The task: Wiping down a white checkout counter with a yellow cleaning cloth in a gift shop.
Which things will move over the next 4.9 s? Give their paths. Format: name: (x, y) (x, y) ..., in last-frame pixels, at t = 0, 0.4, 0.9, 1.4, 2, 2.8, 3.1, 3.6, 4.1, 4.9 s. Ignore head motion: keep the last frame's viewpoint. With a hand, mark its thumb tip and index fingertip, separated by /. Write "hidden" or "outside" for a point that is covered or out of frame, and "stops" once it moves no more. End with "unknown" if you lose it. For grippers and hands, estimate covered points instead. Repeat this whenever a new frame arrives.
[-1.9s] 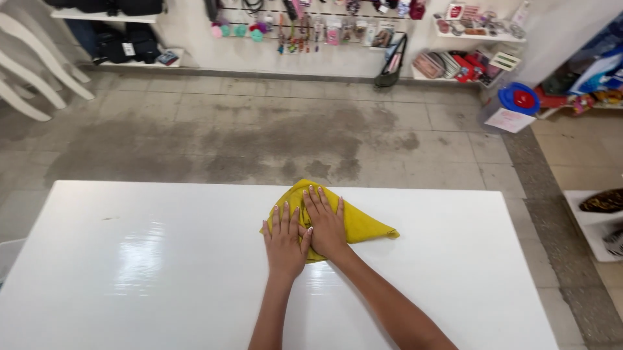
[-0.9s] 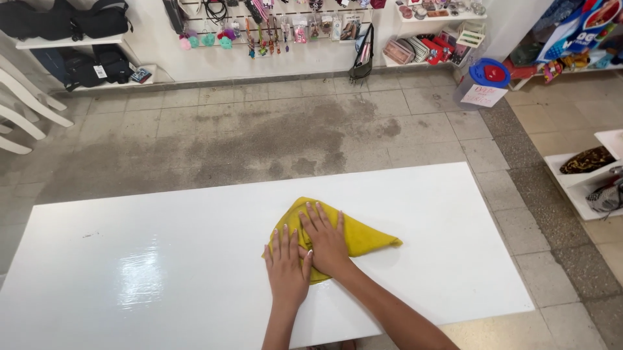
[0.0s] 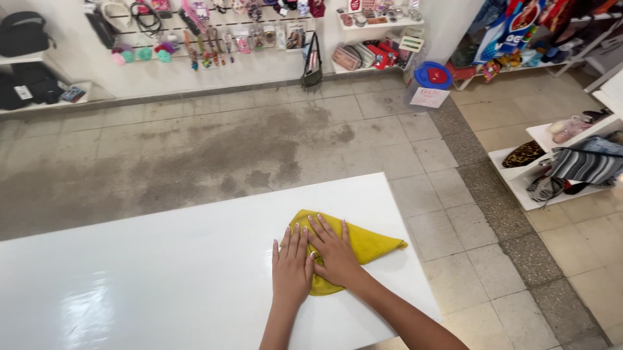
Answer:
yellow cleaning cloth: (336, 250) (376, 218) (369, 204) (295, 240) (153, 315) outside outside (234, 315) (343, 285) (406, 303)
left hand: (312, 255)/(306, 230) (355, 219)/(351, 198) (347, 210)/(339, 188) (271, 253)/(259, 232) (121, 344)/(101, 322) outside outside (208, 336)/(190, 317) (318, 293)/(311, 267) (378, 291)/(381, 266)
right hand: (309, 257)/(301, 229) (350, 224)/(346, 197) (341, 213)/(337, 186) (268, 257)/(257, 227) (115, 349)/(98, 318) outside outside (210, 344)/(191, 315) (317, 299)/(307, 268) (373, 295)/(381, 264)

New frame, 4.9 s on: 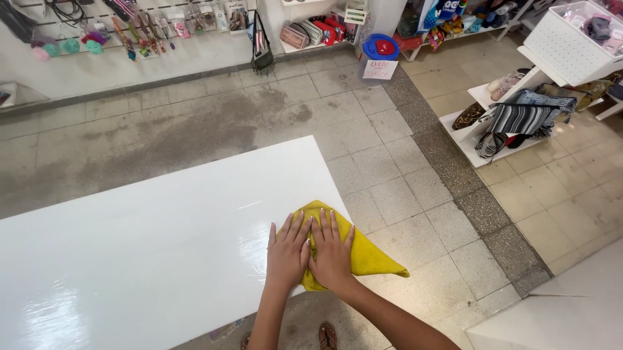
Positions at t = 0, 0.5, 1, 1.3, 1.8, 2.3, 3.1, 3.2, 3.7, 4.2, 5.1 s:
yellow cleaning cloth: (336, 250) (249, 236) (138, 256) (116, 278) (197, 280) (252, 264) outside outside outside outside (109, 252)
left hand: (308, 242)/(310, 219) (217, 236)/(220, 214) (100, 270)/(98, 247) (82, 300)/(69, 279) (168, 296)/(155, 271) (225, 278)/(212, 253) outside outside outside outside (95, 275)/(62, 264)
right hand: (305, 247)/(312, 218) (218, 242)/(220, 213) (100, 276)/(95, 246) (82, 304)/(70, 274) (159, 301)/(151, 268) (221, 280)/(212, 251) outside outside outside outside (92, 281)/(59, 259)

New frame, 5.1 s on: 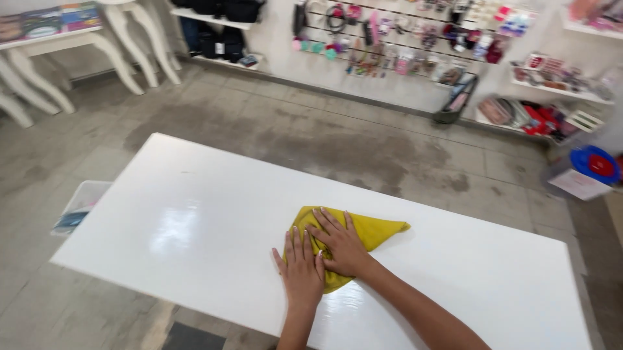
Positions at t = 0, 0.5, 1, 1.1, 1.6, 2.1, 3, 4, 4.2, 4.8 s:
yellow cleaning cloth: (339, 243) (465, 284) (441, 261) (419, 250) (294, 205) (203, 198) (214, 232) (198, 194) (162, 191) (121, 222)
left hand: (319, 254)/(305, 231) (444, 287)/(437, 258) (415, 279)/(412, 246) (394, 269)/(389, 238) (267, 229)/(269, 206) (182, 233)/(179, 207) (214, 266)/(186, 246) (182, 224)/(165, 201) (150, 221)/(129, 201) (115, 254)/(88, 241)
right hand: (316, 257)/(305, 225) (437, 288)/(435, 251) (408, 261)/(409, 231) (389, 252)/(389, 222) (267, 214)/(266, 186) (173, 211)/(168, 188) (192, 257)/(177, 231) (169, 210)/(166, 183) (132, 211)/(128, 184) (91, 250)/(81, 224)

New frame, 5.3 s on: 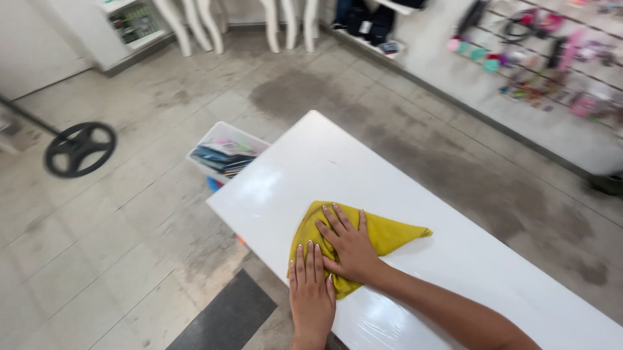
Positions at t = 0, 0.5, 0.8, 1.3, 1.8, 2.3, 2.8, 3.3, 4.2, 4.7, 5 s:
yellow cleaning cloth: (346, 244) (500, 324) outside outside outside outside outside outside (462, 278) (361, 225) (320, 209)
left hand: (331, 275)/(317, 246) (463, 337)/(470, 303) outside outside outside outside outside outside (422, 283)/(434, 252) (335, 250)/(331, 220) (298, 237)/(291, 214)
right hand: (317, 256)/(314, 221) (461, 312)/(475, 278) outside/(567, 345) outside outside outside outside outside/(618, 342) (425, 261)/(445, 236) (329, 227)/(337, 197) (291, 219)/(293, 187)

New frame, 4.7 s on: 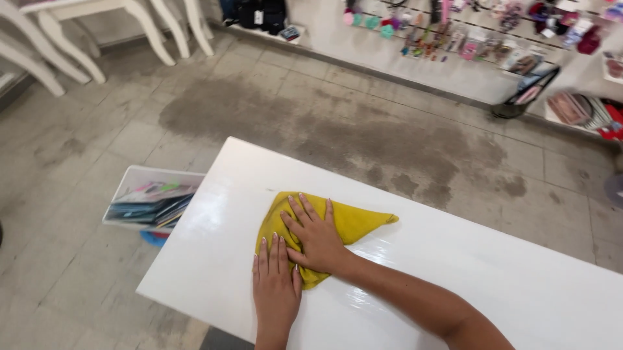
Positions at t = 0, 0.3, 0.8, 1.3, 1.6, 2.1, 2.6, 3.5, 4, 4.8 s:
yellow cleaning cloth: (312, 233) (267, 233) (260, 205) (257, 231) (246, 210) (256, 231) (232, 252) (243, 254) (362, 295) (299, 236)
left hand: (296, 267)/(282, 239) (254, 271)/(238, 250) (226, 277)/(214, 264) (234, 272)/(214, 259) (235, 273)/(201, 259) (234, 270)/(214, 255) (230, 269)/(190, 260) (229, 270)/(196, 260) (224, 273)/(206, 261) (217, 277)/(199, 266)
right hand: (282, 248)/(280, 213) (239, 255)/(230, 220) (241, 221)/(226, 194) (249, 254)/(223, 235) (226, 231)/(208, 204) (244, 257)/(216, 239) (230, 286)/(185, 276) (224, 285)/(193, 262) (346, 337)/(319, 304) (282, 261)/(261, 235)

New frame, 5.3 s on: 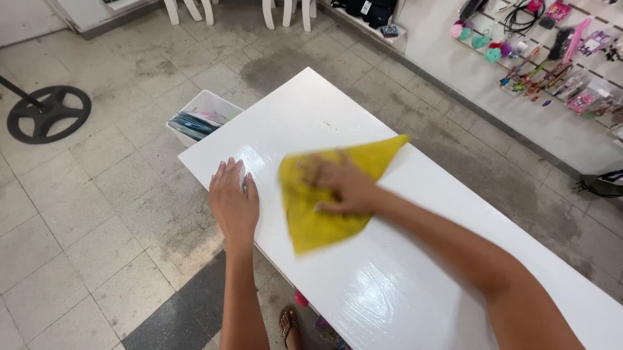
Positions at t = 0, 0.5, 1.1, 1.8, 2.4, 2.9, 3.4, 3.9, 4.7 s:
yellow cleaning cloth: (333, 192) (327, 184) (280, 175) (250, 143) (275, 145) (307, 159) (360, 176) (387, 276) (413, 320)
left hand: (248, 175)/(241, 164) (260, 175)/(251, 161) (239, 175)/(223, 159) (237, 181)/(209, 163) (240, 174)/(214, 154) (250, 175)/(234, 156) (275, 200)/(258, 176) (320, 258)/(298, 232) (322, 260)/(301, 236)
right hand: (315, 208)/(303, 183) (309, 204)/(291, 175) (260, 204)/(236, 178) (226, 170)/(209, 144) (250, 165)/(241, 130) (278, 172)/(278, 136) (334, 180)/(336, 150) (363, 310)/(343, 265) outside/(369, 306)

